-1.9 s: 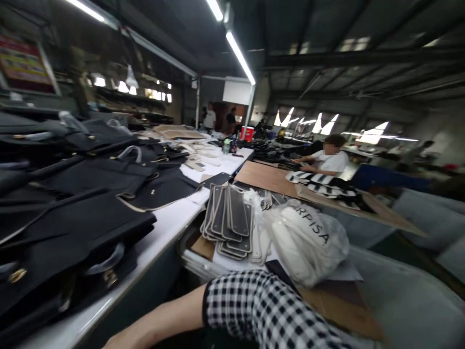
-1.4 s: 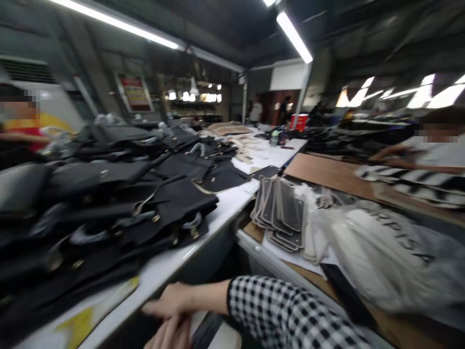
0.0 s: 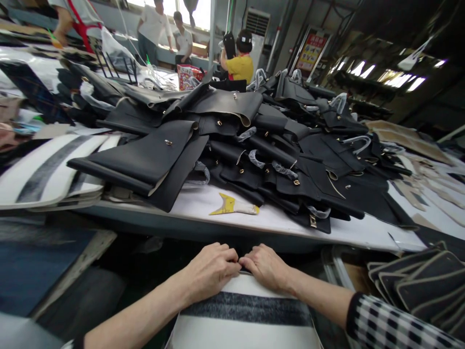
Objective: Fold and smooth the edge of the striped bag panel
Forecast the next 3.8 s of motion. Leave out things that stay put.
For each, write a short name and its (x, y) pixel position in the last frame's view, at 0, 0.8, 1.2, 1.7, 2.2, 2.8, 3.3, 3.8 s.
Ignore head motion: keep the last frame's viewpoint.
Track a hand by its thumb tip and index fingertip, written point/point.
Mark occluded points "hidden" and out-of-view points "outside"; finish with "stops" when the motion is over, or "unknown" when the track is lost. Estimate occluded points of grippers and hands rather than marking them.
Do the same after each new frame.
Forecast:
white striped panel on black bag: (243, 312) (235, 311) (226, 310) (220, 305) (224, 307) (248, 312) (250, 309) (247, 299)
left hand: (238, 271)/(234, 277) (218, 273)/(224, 269) (205, 273)/(214, 264) (201, 259)/(207, 273) (206, 254)/(204, 265) (212, 272)/(209, 264) (212, 271)/(204, 265) (220, 264)/(206, 260)
right hand: (241, 262)/(245, 272) (226, 261)/(229, 274) (217, 262)/(221, 274) (204, 262)/(201, 270) (198, 262)/(198, 274) (223, 270)/(214, 263) (277, 275)/(263, 268) (270, 269)/(258, 263)

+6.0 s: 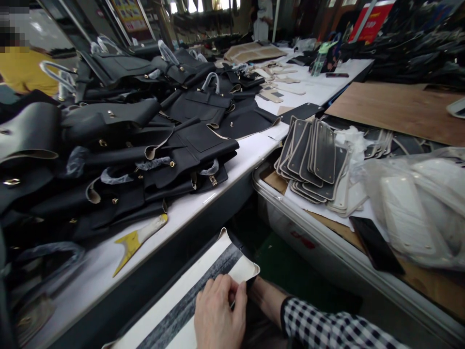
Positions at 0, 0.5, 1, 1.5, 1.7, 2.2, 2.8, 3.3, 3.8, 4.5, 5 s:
white striped panel on black bag: (185, 302) (185, 305) (185, 313) (180, 323) (180, 322) (179, 321) (178, 320) (179, 322) (179, 323) (181, 315) (183, 315)
left hand: (239, 283)/(238, 299) (240, 283)/(238, 298) (237, 285)/(239, 295) (234, 287)/(238, 296) (233, 297)/(238, 292) (219, 319)/(224, 326) (214, 319)/(215, 309) outside outside outside/(167, 347) outside

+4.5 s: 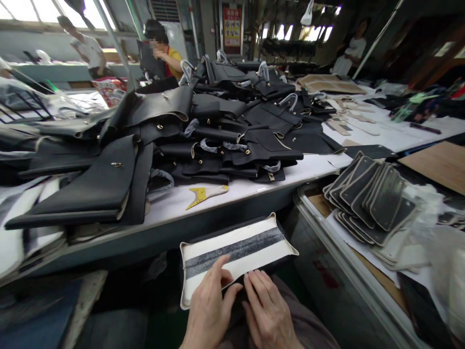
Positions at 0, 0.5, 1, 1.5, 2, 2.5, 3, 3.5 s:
left hand: (230, 279)/(228, 263) (212, 294)/(212, 304) (202, 305)/(205, 286) (195, 311)/(196, 306) (198, 312)/(203, 303) (197, 309)/(203, 305) (200, 301)/(201, 300) (204, 296)/(202, 299)
right hand: (252, 300)/(245, 278) (246, 307)/(237, 287) (231, 313)/(224, 291) (226, 309)/(215, 293) (220, 301)/(205, 306) (222, 306)/(207, 314) (230, 307)/(217, 291) (235, 317)/(222, 292)

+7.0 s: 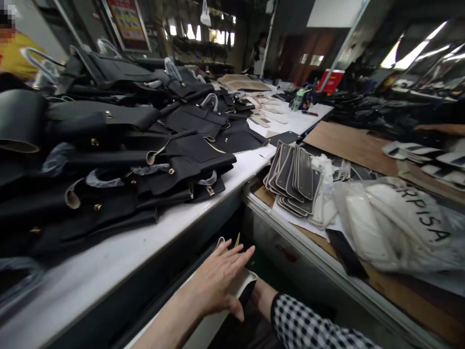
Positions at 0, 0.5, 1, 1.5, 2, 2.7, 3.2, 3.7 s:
white striped panel on black bag: (203, 315) (216, 300) (216, 291) (212, 283) (213, 282) (213, 282) (214, 286) (210, 308)
yellow forked tool: hidden hidden (252, 245) (279, 290) (270, 286) (258, 292) (244, 291) (232, 296)
left hand: (245, 323)/(254, 249) (272, 262)/(259, 267) (258, 280)/(258, 271) (246, 278)/(258, 267) (249, 275)/(255, 269) (248, 271)/(260, 262) (242, 268)/(259, 263) (251, 283)/(248, 267)

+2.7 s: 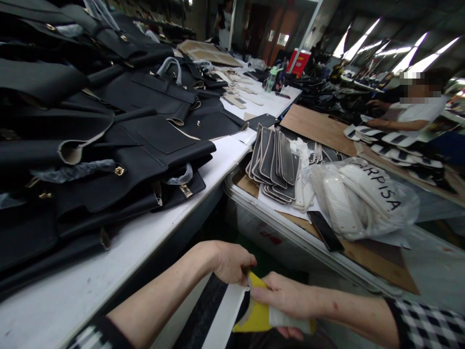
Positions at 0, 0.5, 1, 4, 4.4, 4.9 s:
white striped panel on black bag: (205, 314) (207, 318) outside (207, 320) (212, 314) (211, 315)
yellow forked tool: (263, 310) (246, 311) (230, 317) (219, 242) (233, 240) (218, 238)
left hand: (248, 288)/(257, 268) (240, 287)/(256, 270) (254, 303)/(246, 280) (214, 270)/(207, 250) (217, 270)/(199, 245) (216, 266)/(212, 255)
right hand: (251, 291)/(264, 321) (238, 288)/(247, 326) (236, 286)/(227, 321) (217, 241)/(227, 255) (224, 245)/(231, 247) (195, 249)/(210, 235)

